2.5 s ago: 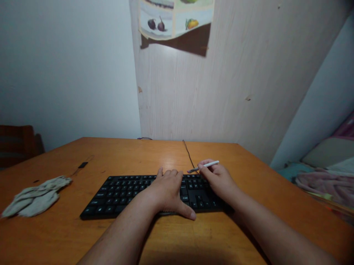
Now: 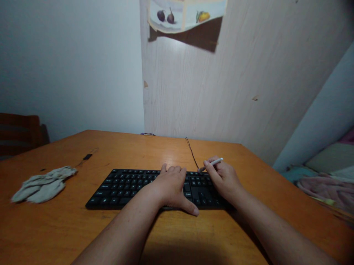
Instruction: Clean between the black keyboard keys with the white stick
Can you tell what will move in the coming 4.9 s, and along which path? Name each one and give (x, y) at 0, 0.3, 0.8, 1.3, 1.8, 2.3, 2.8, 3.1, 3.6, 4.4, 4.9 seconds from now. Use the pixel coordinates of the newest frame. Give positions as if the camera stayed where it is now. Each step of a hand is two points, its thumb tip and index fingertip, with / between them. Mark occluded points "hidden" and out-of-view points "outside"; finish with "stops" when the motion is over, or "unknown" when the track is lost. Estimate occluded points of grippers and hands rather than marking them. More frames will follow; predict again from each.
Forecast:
small white cleaning brush: (210, 165) (212, 165) (204, 167) (202, 169) (205, 170) (206, 169) (208, 168) stops
right hand: (206, 163)/(206, 170) (207, 163)/(208, 171) (199, 168)/(197, 171) (198, 170)/(197, 174) (200, 170)/(200, 177) (201, 170)/(200, 174) (204, 167)/(204, 174) (201, 171)/(203, 178) (202, 170)/(204, 178) stops

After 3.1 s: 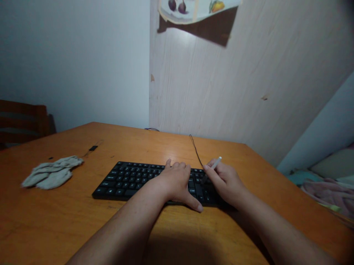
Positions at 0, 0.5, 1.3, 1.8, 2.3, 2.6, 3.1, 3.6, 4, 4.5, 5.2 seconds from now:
small white cleaning brush: (213, 168) (213, 169) (212, 168) (215, 168) (221, 162) (217, 168) (218, 167) (220, 165) (224, 162) (225, 165) (223, 170)
right hand: (206, 168)/(207, 175) (207, 167)/(209, 175) (207, 167)/(208, 174) (209, 166)/(210, 175) (216, 161)/(215, 169) (212, 165)/(213, 174) (213, 164)/(214, 173) (215, 163)/(215, 172) (220, 160)/(218, 168) (220, 162)/(221, 171) (217, 166)/(218, 175)

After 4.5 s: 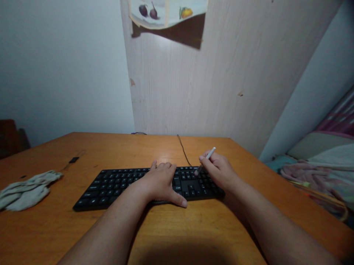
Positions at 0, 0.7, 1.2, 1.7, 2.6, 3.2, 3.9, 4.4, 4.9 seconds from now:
small white cleaning brush: (206, 160) (205, 165) (200, 176) (201, 176) (198, 174) (199, 175) (196, 178) (205, 175) (206, 173)
right hand: (201, 158)/(203, 166) (199, 162)/(201, 170) (193, 176)/(198, 186) (194, 173)/(197, 186) (192, 174)/(193, 185) (192, 173)/(194, 185) (190, 178)/(191, 190) (199, 173)/(204, 182) (200, 172)/(202, 182)

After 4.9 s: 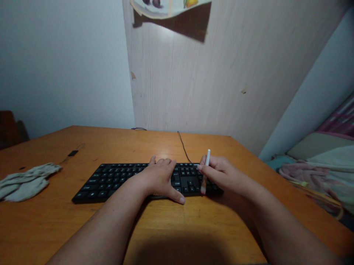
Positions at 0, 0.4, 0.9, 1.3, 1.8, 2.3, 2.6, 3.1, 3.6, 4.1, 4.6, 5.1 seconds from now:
small white cleaning brush: (206, 169) (211, 153) (204, 156) (206, 158) (203, 166) (204, 171) (204, 160) (204, 161) (204, 171) (207, 156) (208, 166) (207, 162)
right hand: (200, 169)/(202, 178) (206, 153)/(205, 158) (199, 161)/(199, 164) (202, 160)/(201, 165) (200, 168)/(201, 172) (201, 173)/(202, 177) (200, 162)/(199, 166) (199, 164)/(199, 168) (200, 175)/(201, 179) (204, 158)/(203, 161) (206, 168)/(207, 173) (204, 162)/(204, 168)

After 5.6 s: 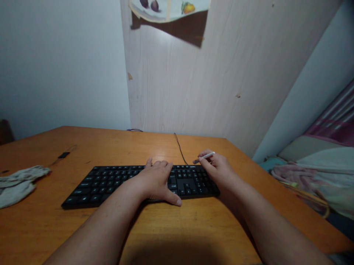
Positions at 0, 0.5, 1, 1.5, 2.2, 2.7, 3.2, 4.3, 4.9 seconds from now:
small white cleaning brush: (205, 157) (204, 167) (204, 162) (207, 160) (209, 172) (209, 155) (211, 170) (212, 159) (213, 171)
right hand: (200, 159)/(198, 161) (202, 169)/(203, 175) (200, 162)/(201, 167) (203, 162)/(204, 167) (206, 174)/(209, 179) (204, 156)/(202, 161) (208, 173)/(211, 178) (208, 163)/(211, 169) (210, 173)/(212, 178)

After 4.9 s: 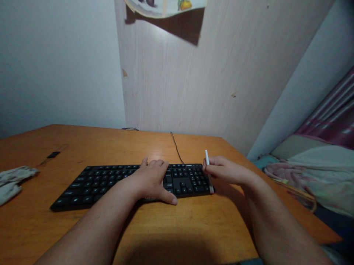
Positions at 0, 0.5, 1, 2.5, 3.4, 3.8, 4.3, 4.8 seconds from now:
small white cleaning brush: (209, 170) (209, 155) (211, 172) (212, 154) (212, 159) (213, 158) (213, 160) (206, 173)
right hand: (206, 171)/(208, 176) (204, 155)/(204, 162) (208, 174)/(211, 179) (207, 154)/(207, 159) (209, 160)/(212, 166) (209, 161)/(213, 166) (211, 161)/(213, 167) (201, 174)/(205, 182)

